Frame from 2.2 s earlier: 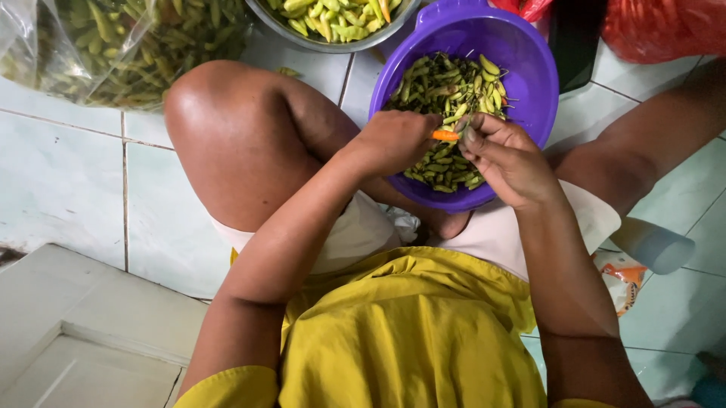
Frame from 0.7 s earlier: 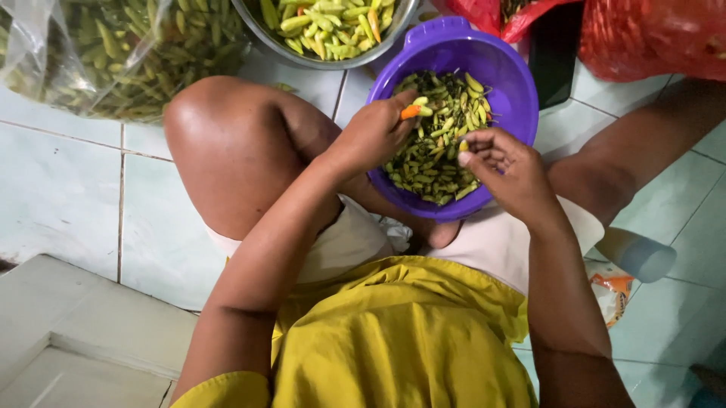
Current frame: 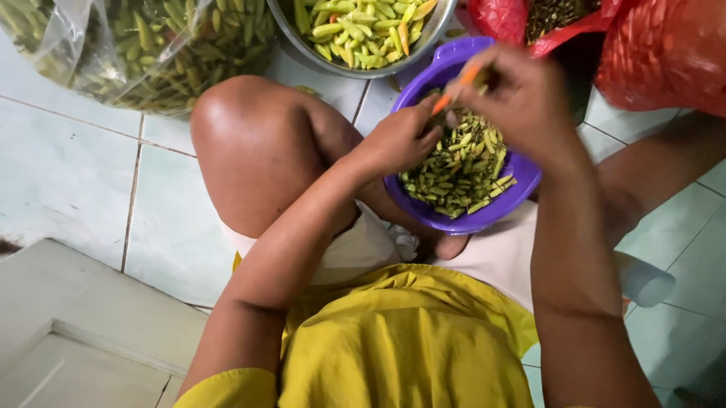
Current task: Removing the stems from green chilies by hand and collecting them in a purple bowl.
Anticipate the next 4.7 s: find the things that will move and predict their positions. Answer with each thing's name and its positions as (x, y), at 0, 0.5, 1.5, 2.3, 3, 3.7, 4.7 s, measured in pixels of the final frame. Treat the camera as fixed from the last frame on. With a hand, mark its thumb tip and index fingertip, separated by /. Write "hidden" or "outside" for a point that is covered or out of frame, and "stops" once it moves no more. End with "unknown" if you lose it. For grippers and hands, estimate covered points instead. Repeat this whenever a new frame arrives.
purple plastic bowl: (466, 138) (466, 138) (457, 132) (485, 146) (489, 131) (466, 134) (462, 132)
left hand: (434, 134)/(442, 103) (435, 133)/(440, 106) (422, 107)/(424, 78) (395, 94)/(375, 62) (395, 114)/(402, 106) (381, 110)/(383, 100) (374, 118)/(373, 114)
right hand: (457, 97)/(463, 82) (482, 144)/(469, 133) (508, 155)/(535, 140) (565, 141)/(576, 123) (550, 162)/(558, 152) (527, 144)/(529, 141) (449, 126)/(455, 114)

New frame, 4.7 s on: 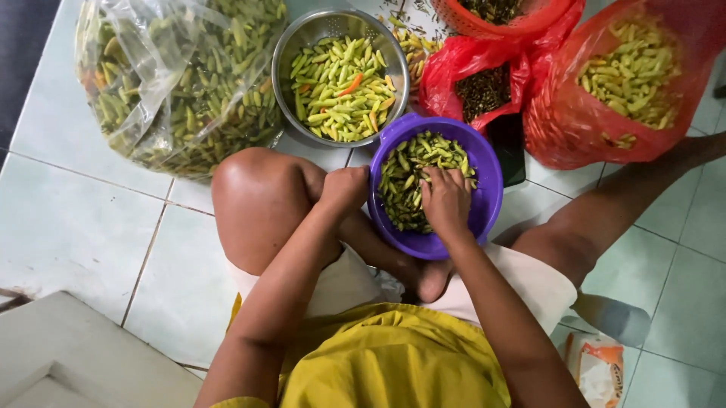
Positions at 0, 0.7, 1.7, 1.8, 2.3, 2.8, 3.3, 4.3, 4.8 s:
pale green chili: hidden (430, 207) (438, 222) (443, 215) hidden hidden hidden hidden hidden
pale green chili: hidden hidden hidden hidden hidden (422, 196) (404, 196) hidden hidden
left hand: (363, 181)/(362, 178) (362, 180)/(361, 178) (355, 180)/(352, 178) (359, 180)/(356, 181) (365, 174)/(370, 173) (382, 193)/(388, 184) (390, 202)/(395, 186) (410, 221)/(416, 213) (401, 210)/(406, 163)
right hand: (422, 180)/(426, 172) (438, 220)/(433, 205) (452, 225)/(455, 221) (457, 218)/(461, 215) (454, 165)/(463, 156) (428, 207)/(426, 192) (418, 201)/(414, 192) (426, 197)/(414, 183) (426, 165)/(433, 140)

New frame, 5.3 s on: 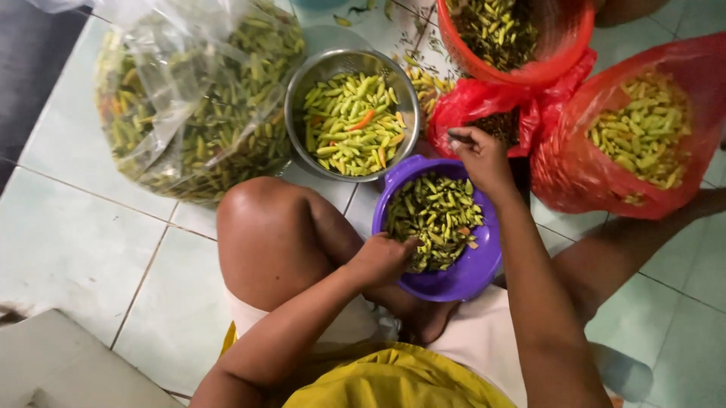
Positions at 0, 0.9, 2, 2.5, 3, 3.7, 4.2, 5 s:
right hand: (453, 147)/(451, 130) (433, 142)/(437, 139) (467, 147)/(465, 133) (464, 182)/(454, 173) (446, 236)/(444, 222) (454, 262)/(450, 246) (439, 252)/(441, 241) (420, 244)/(420, 235)

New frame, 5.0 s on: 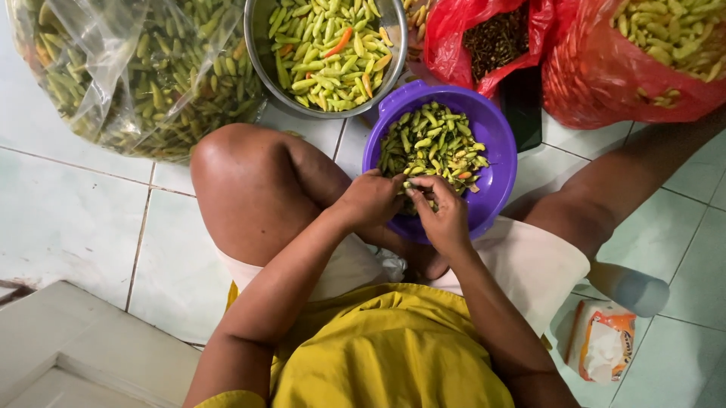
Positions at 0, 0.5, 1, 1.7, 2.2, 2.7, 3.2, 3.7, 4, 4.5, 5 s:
handful of green chilies: hidden hidden hidden hidden hidden hidden (409, 213) (412, 209) (414, 208) (411, 192) (403, 177)
left hand: (399, 199)/(401, 178) (406, 198)/(400, 187) (404, 206)/(397, 205) (403, 208)/(410, 198) (401, 201)/(415, 179) (398, 198)/(408, 175) (401, 214)/(403, 208) (404, 206)/(416, 193) (406, 210)/(418, 193) (405, 196)/(419, 174) (399, 182)/(408, 159)
right hand: (413, 189)/(413, 179) (419, 190)/(427, 185) (415, 196)/(418, 198) (429, 153)/(431, 142) (428, 201)/(428, 196) (420, 191)/(425, 190) (419, 216)/(421, 214) (404, 157)/(414, 145) (432, 170)/(431, 160) (436, 209)/(444, 203) (402, 202)/(409, 201)

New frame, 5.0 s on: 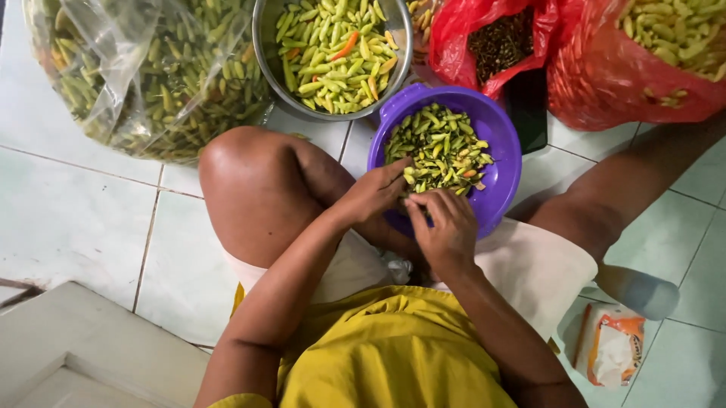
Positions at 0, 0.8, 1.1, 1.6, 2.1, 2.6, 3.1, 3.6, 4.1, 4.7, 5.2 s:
handful of green chilies: (408, 176) (403, 145) (323, 82) hidden hidden hidden hidden hidden hidden hidden hidden
left hand: (405, 181)/(414, 158) (402, 167)/(407, 137) (329, 92)/(338, 85) (325, 76)/(292, 31) (386, 134)/(393, 95) (412, 172)/(419, 130) (411, 200)/(429, 142) (410, 199)/(434, 148) (404, 187)/(429, 139) (403, 184)/(422, 129) (407, 185)/(424, 126)
right hand: (407, 202)/(414, 200) (436, 194)/(439, 163) (457, 163)/(459, 142) (464, 175)/(469, 167) (451, 183)/(446, 171) (449, 176)/(452, 154) (423, 184)/(425, 181) (431, 195)/(427, 198) (452, 130)/(444, 121) (440, 166)/(444, 155) (448, 176)/(453, 162)

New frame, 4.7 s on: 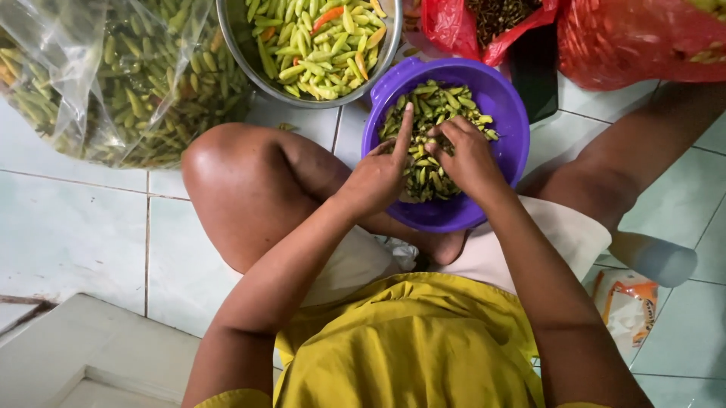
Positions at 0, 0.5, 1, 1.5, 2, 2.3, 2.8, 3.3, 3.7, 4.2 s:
left hand: (393, 171)/(406, 112) (397, 172)/(407, 110) (398, 178)/(414, 123) (401, 181)/(425, 130) (399, 178)/(416, 126) (403, 182)/(416, 127) (405, 188)/(428, 143) (399, 184)/(414, 144) stops
right hand: (430, 149)/(433, 136) (438, 160)/(442, 144) (414, 171)/(418, 162) (423, 173)/(420, 170) (422, 166)/(424, 156) (419, 166)/(420, 160) (429, 167)/(429, 161) (426, 117)/(436, 113) (432, 114)/(433, 106) (456, 156)/(457, 143)

